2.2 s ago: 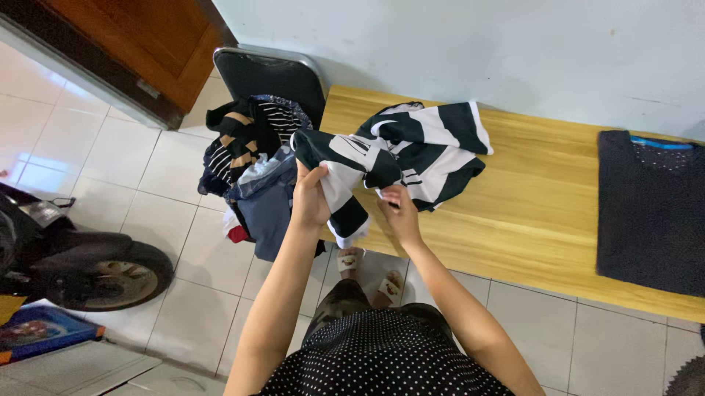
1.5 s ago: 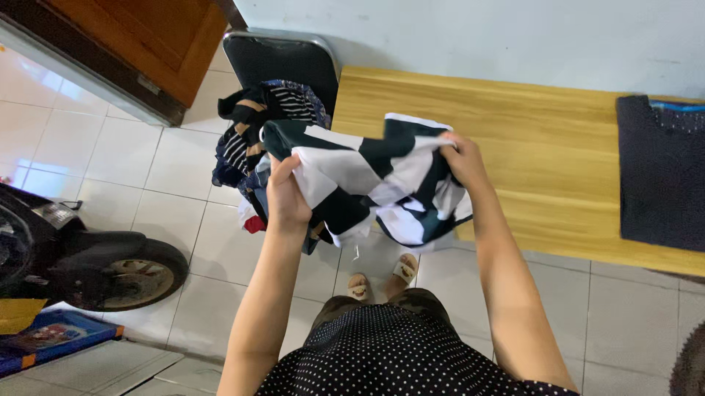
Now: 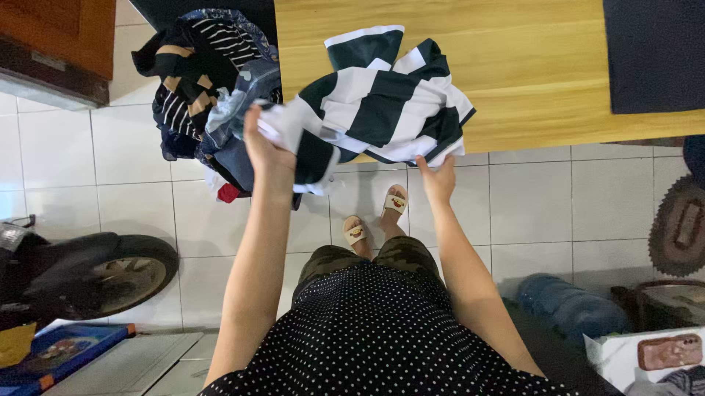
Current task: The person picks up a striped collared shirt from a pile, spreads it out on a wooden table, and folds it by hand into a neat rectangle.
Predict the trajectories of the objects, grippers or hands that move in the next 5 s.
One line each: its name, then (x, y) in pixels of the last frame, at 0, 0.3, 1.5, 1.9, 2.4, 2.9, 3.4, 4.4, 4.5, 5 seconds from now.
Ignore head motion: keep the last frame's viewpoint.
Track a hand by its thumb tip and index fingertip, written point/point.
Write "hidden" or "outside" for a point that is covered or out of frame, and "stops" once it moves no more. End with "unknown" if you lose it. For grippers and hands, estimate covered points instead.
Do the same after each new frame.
green and white striped collared shirt: (372, 110) (368, 110) (361, 114) (368, 118) (373, 109) (383, 119) (380, 133) (413, 111) (416, 102) (424, 69)
left hand: (255, 106)/(265, 104) (314, 130)/(317, 132) (349, 152)/(306, 121) (336, 145)/(294, 124) (301, 133)/(279, 125) (256, 119)/(270, 110) (222, 97)/(226, 85) (127, 62)/(144, 38) (123, 62)/(151, 27) (138, 6)/outside
right hand: (419, 156)/(442, 155) (440, 139)/(442, 130) (422, 146)/(430, 152) (398, 180)/(413, 197) (454, 151)/(456, 148) (547, 124)/(538, 121) (581, 127)/(594, 125) outside outside outside

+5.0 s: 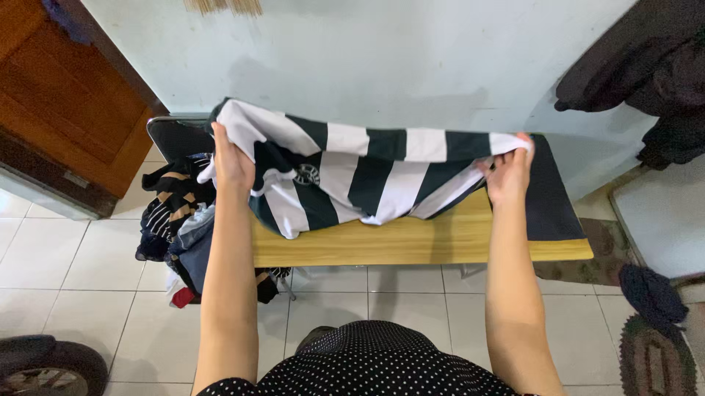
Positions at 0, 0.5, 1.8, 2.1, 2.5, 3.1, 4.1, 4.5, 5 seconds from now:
green and white striped collared shirt: (358, 167) (364, 136) (362, 161) (359, 180) (362, 190) (358, 191) (339, 193) stops
left hand: (214, 122)/(232, 107) (162, 99)/(183, 77) (229, 163)/(245, 159) (252, 196)/(257, 198) (254, 243)/(250, 233) (302, 270)/(290, 241) (272, 257)/(260, 240) (267, 259)/(257, 247) (268, 256)/(258, 236)
right hand: (520, 146)/(516, 137) (588, 116)/(594, 100) (499, 182)/(491, 177) (469, 201)/(478, 200) (475, 245)/(491, 234) (402, 257)/(401, 243) (362, 250)/(359, 233) (352, 254)/(353, 234) (343, 247)/(343, 229)

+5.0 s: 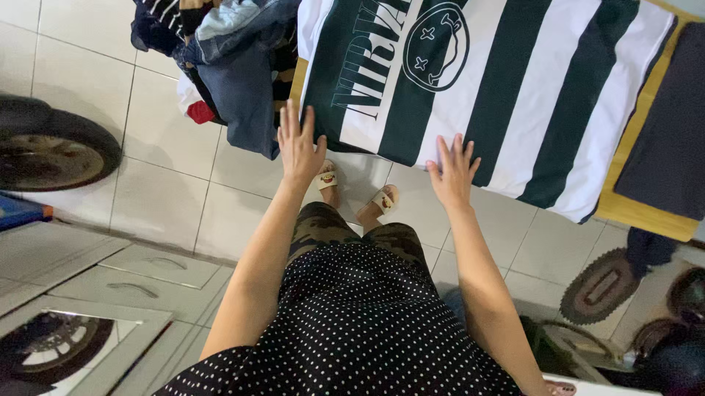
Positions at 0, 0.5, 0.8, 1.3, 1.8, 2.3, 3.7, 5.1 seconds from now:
green and white striped collared shirt: (468, 79) (478, 92) (487, 104) (463, 106) (453, 101) (460, 91) (497, 65) (450, 40)
left hand: (322, 143)/(314, 110) (324, 154)/(321, 137) (336, 159)/(335, 153) (312, 136)/(315, 129) (301, 143)/(311, 144) (323, 165)/(316, 168) (352, 23)/(375, 32) (287, 90)/(289, 91)
right hand: (427, 164)/(438, 138) (462, 187)/(474, 185) (475, 177)/(479, 175) (414, 160)/(405, 163) (421, 156)/(416, 155) (407, 163)/(410, 157) (536, 126)/(515, 128) (410, 7)/outside

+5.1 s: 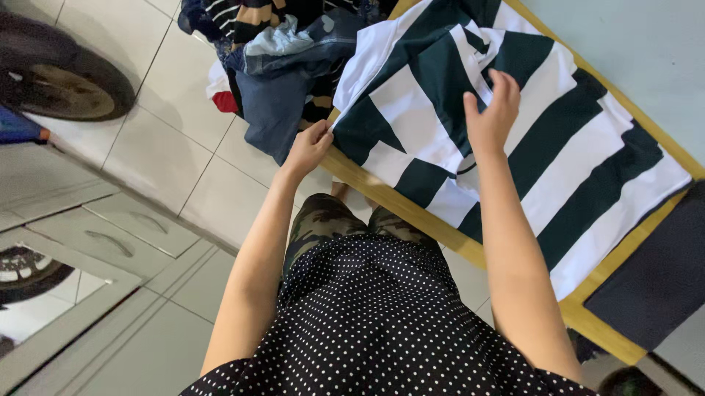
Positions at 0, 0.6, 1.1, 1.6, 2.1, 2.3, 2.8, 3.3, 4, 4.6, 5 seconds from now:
green and white striped collared shirt: (501, 143) (473, 139) (471, 140) (484, 131) (503, 148) (507, 147) (518, 157) (521, 166) (519, 157) (537, 158) (540, 159)
left hand: (330, 133)/(331, 132) (313, 140)/(316, 122) (321, 130)/(315, 128) (325, 132)/(316, 125) (326, 124)/(328, 122) (330, 120)/(329, 116) (344, 130)/(347, 124) (427, 178)/(443, 172) (464, 215)/(480, 199) (482, 197)/(508, 175) (501, 187)/(512, 169)
right hand: (472, 95)/(500, 73) (442, 76)/(452, 63) (485, 46)/(493, 31) (469, 84)/(478, 66) (434, 145)/(445, 124) (434, 151)/(450, 130) (447, 175)/(454, 156) (483, 237)/(494, 227) (522, 274)/(526, 275) (608, 239)/(603, 233) (562, 275)/(583, 274)

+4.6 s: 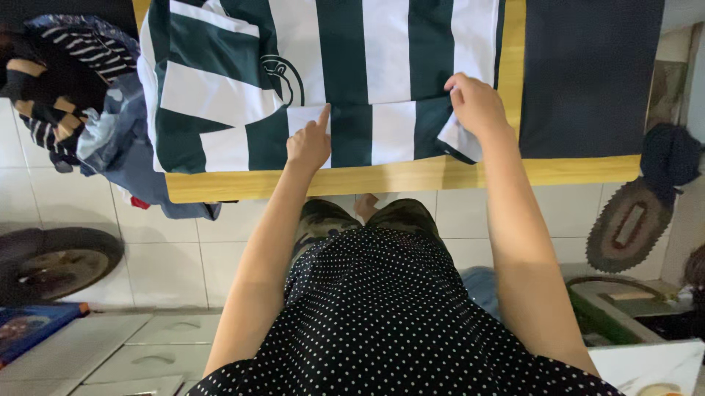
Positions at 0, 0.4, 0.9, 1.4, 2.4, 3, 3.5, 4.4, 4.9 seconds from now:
green and white striped collared shirt: (328, 72) (329, 71) (330, 74) (328, 73) (333, 72) (333, 68) (328, 70) (254, 77) (245, 69)
left hand: (327, 137)/(328, 103) (337, 117)/(332, 95) (329, 102)/(324, 100) (395, 139)/(396, 114) (407, 157)/(402, 129) (407, 157)/(404, 130) (378, 151)/(365, 116) (204, 151)/(173, 132) (155, 127)/(124, 103)
right hand: (456, 90)/(452, 88) (441, 155)/(459, 141) (519, 105)/(518, 106) (488, 131)/(503, 144) (528, 122)/(520, 125) (513, 128)/(526, 107) (445, 132)/(456, 101) (300, 144)/(296, 120) (241, 97)/(230, 71)

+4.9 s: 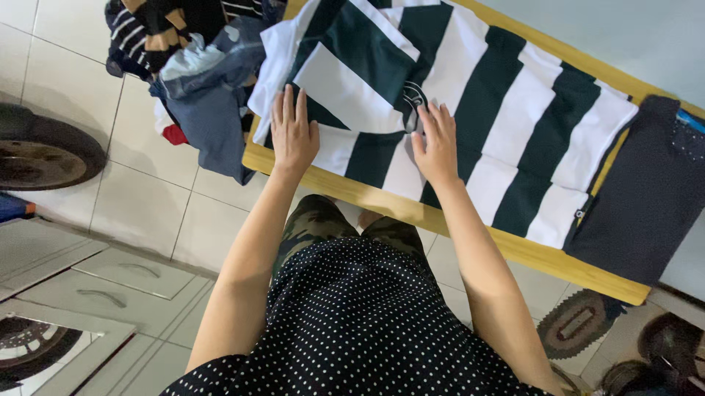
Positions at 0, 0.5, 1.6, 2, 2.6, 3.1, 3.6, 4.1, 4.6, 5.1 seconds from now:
green and white striped collared shirt: (441, 116) (447, 107) (437, 100) (455, 104) (469, 115) (467, 117) (465, 119) (475, 111) (466, 115) (474, 119)
left hand: (312, 122)/(300, 89) (305, 100)/(303, 76) (327, 88)/(324, 79) (322, 72)/(350, 97) (341, 96)/(346, 98) (330, 94)/(341, 97) (335, 99)/(340, 98) (355, 101)/(346, 96) (455, 153)/(463, 143) (464, 148)/(469, 140)
right hand: (414, 133)/(420, 108) (394, 47)/(401, 14) (411, 19)/(416, 14) (420, 97)/(422, 98) (439, 117)/(448, 119) (445, 96)/(444, 90) (440, 101)/(443, 88) (498, 123)/(496, 119) (551, 191)/(555, 177) (587, 194)/(590, 186)

